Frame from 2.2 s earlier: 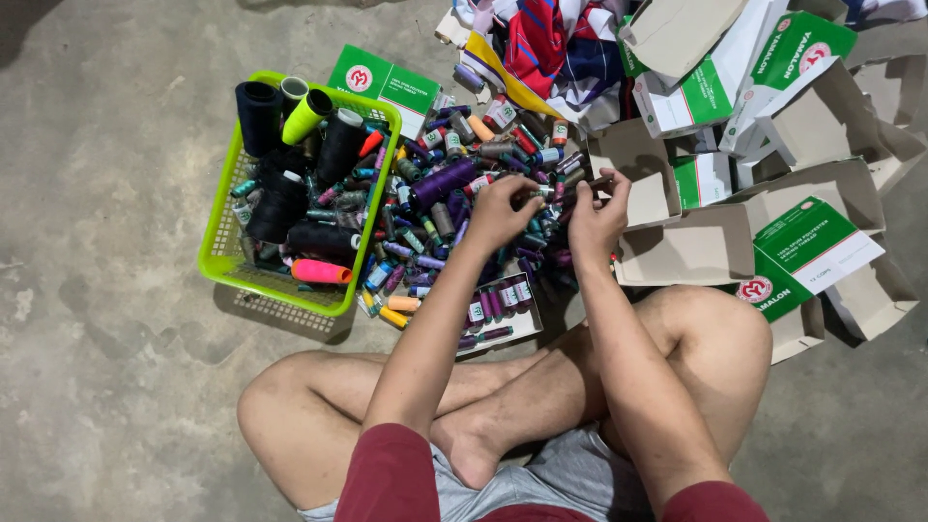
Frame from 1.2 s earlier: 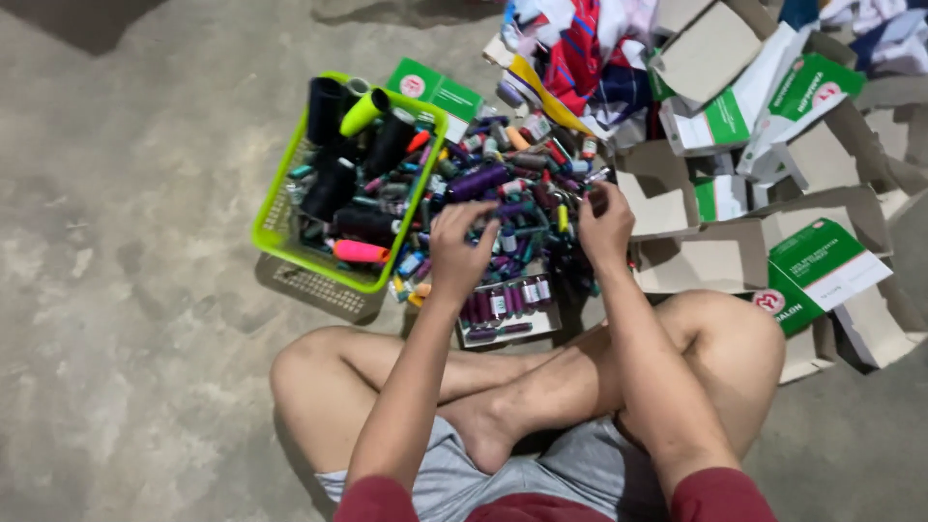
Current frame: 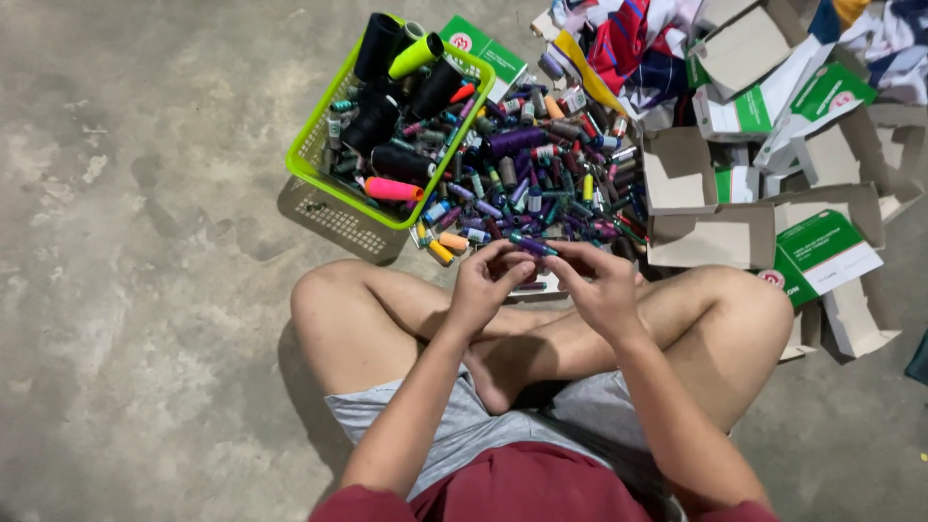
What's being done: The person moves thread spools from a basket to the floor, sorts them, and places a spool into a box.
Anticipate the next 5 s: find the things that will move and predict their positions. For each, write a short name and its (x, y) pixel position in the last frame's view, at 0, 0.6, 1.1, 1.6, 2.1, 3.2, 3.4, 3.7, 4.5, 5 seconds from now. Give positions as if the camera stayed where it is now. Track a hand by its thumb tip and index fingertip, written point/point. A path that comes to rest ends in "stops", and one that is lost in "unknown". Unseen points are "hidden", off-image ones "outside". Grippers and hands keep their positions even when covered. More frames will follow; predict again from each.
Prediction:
left hand: (539, 265)/(531, 246) (520, 266)/(519, 252) (526, 259)/(524, 260) (528, 269)/(529, 265) (524, 266)/(524, 266) (534, 261)/(528, 236) (527, 262)/(523, 249) (533, 269)/(535, 257) (525, 260)/(524, 253) (531, 277)/(527, 259)
right hand: (549, 259)/(547, 242) (553, 242)/(546, 241) (540, 249)/(529, 257) (533, 262)/(529, 249) (528, 264)/(528, 254) (536, 252)/(537, 241) stops

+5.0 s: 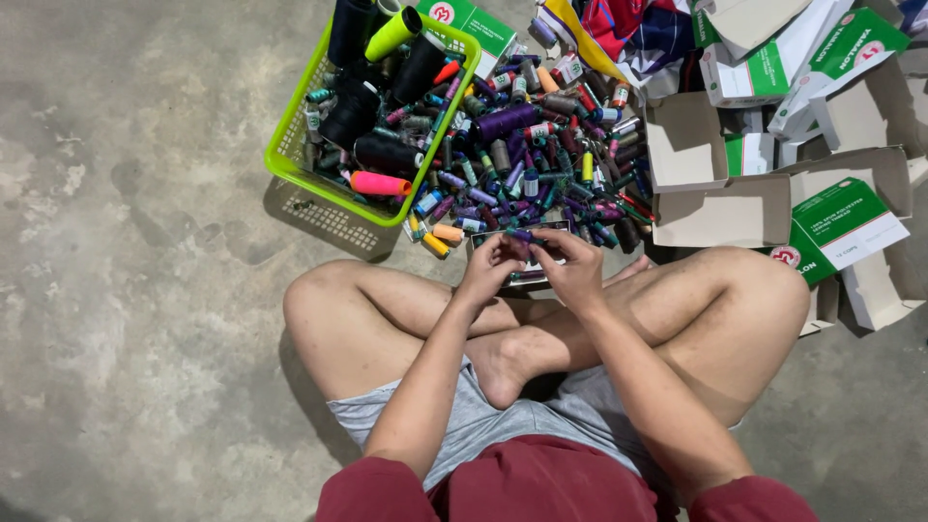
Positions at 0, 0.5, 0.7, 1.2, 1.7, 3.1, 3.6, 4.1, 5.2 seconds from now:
small purple thread spool: (523, 236) (519, 238) (526, 234) (531, 233) (521, 233) (514, 240) (499, 227) stops
red-handled thread snips: (635, 204) (635, 204) (635, 204) (635, 204) (635, 204) (635, 204) (626, 203) (619, 202) (533, 227)
left hand: (529, 266)/(524, 247) (522, 246)/(505, 240) (524, 250)/(508, 237) (508, 250)/(474, 207) (525, 245)/(515, 222) (525, 257)/(520, 226) (512, 242)/(502, 218) stops
right hand: (532, 244)/(533, 232) (528, 246)/(529, 235) (535, 240)/(536, 228) (536, 239)/(538, 227) (532, 242)/(532, 233) (532, 245)/(528, 235) (615, 217)/(615, 206) (628, 210)/(628, 202) (544, 236)/(542, 221)

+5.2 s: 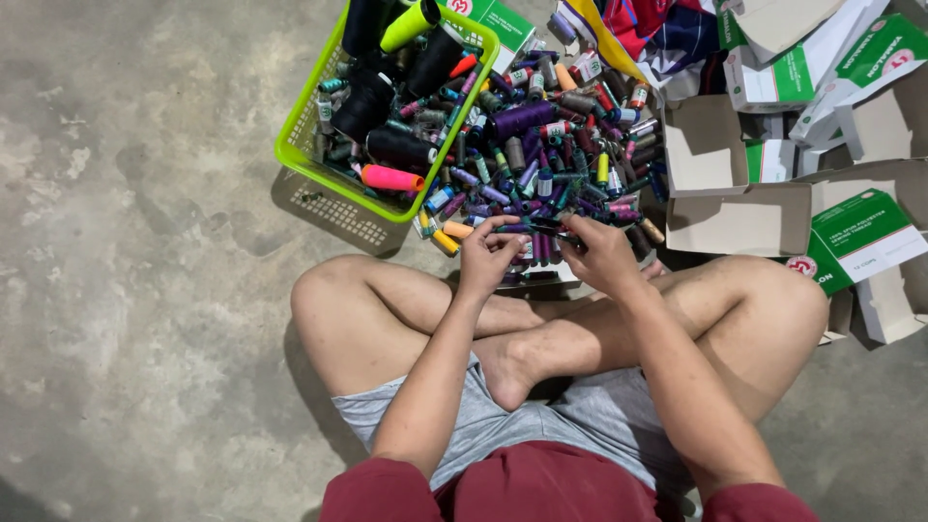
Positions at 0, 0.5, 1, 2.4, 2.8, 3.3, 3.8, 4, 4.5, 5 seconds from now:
small purple thread spool: (512, 228) (511, 228) (514, 229) (518, 231) (520, 231) (530, 238) (590, 252) (592, 252) (583, 252) (579, 253)
red-handled thread snips: (551, 228) (545, 231) (544, 235) (569, 228) (632, 190) (644, 195) stops
left hand: (521, 239)/(518, 219) (522, 240)/(518, 219) (524, 241)/(519, 220) (523, 243)/(521, 222) (525, 243)/(524, 221) (538, 253)/(537, 225) (521, 235)/(515, 217) (520, 230)/(517, 222) stops
right hand: (560, 237)/(558, 221) (562, 243)/(555, 231) (562, 242)/(552, 229) (563, 238)/(557, 218) (609, 206)/(658, 176) (546, 240)/(541, 231) (588, 259)/(585, 261) (592, 260)/(588, 262) (583, 258)/(582, 259) (578, 261)/(574, 262)

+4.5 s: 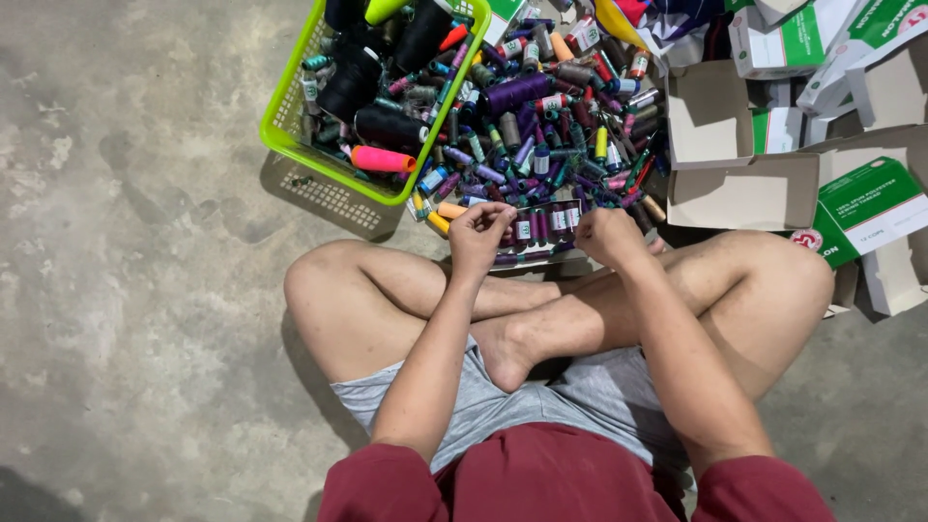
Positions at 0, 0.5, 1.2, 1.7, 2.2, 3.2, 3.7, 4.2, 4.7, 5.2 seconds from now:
small purple thread spool: (580, 232) (576, 233) (563, 226) (536, 228) hidden hidden hidden hidden hidden hidden
green and white Yamalon box lid: (779, 43) (779, 43) (779, 43) (779, 43) (779, 43) (779, 43) (779, 43) (779, 43) (784, 44) (783, 75)
empty cardboard box tray: (780, 6) (780, 6) (780, 6) (780, 6) (780, 6) (780, 6) (780, 6) (780, 6) outside outside
left hand: (512, 211)/(510, 206) (513, 212)/(509, 207) (514, 211)/(516, 206) (534, 231)/(534, 219) (489, 208)/(483, 201) (505, 214)/(512, 218) (695, 101)/(690, 50) (738, 30)/outside outside outside
right hand: (580, 238)/(579, 240) (574, 241)/(571, 243) (559, 231)/(556, 226) (529, 242)/(523, 237) (632, 155)/(609, 170) (583, 204)/(586, 192) (720, 109)/(676, 82) (822, 55)/(833, 74) (785, 53)/(786, 81) (795, 98)/(799, 98)

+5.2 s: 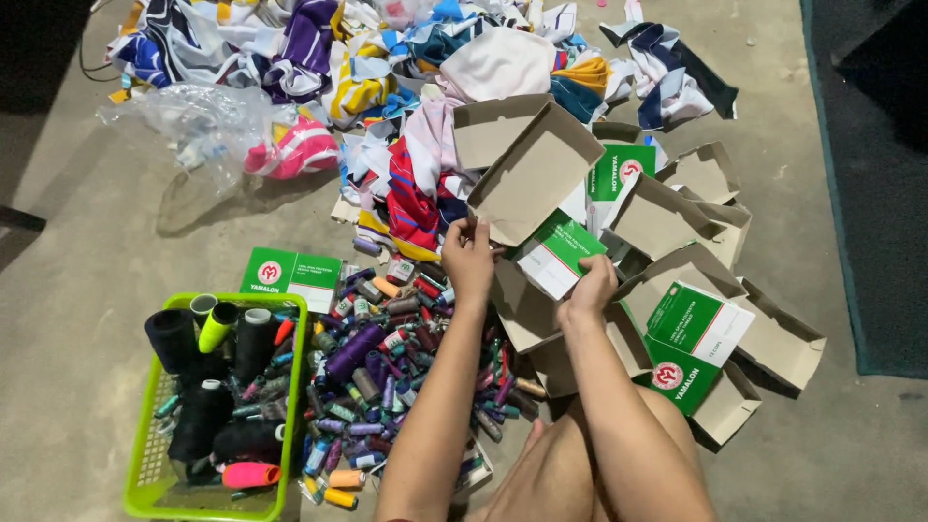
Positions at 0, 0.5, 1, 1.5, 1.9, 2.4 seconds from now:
green and white Yamalon box lid: (560, 255) (496, 279) (403, 479) outside (384, 510) (425, 498)
empty cardboard box tray: (534, 174) (534, 197) stops
left hand: (484, 223)/(482, 223) (446, 263)/(413, 247) (354, 496)/(337, 463) outside/(346, 509) (329, 520)/(340, 499) (381, 521)/(370, 510)
right hand: (583, 264)/(587, 261) (543, 266)/(538, 249) (468, 471)/(445, 423) (446, 473)/(457, 443) (428, 485)/(429, 441) (465, 473)/(471, 429)

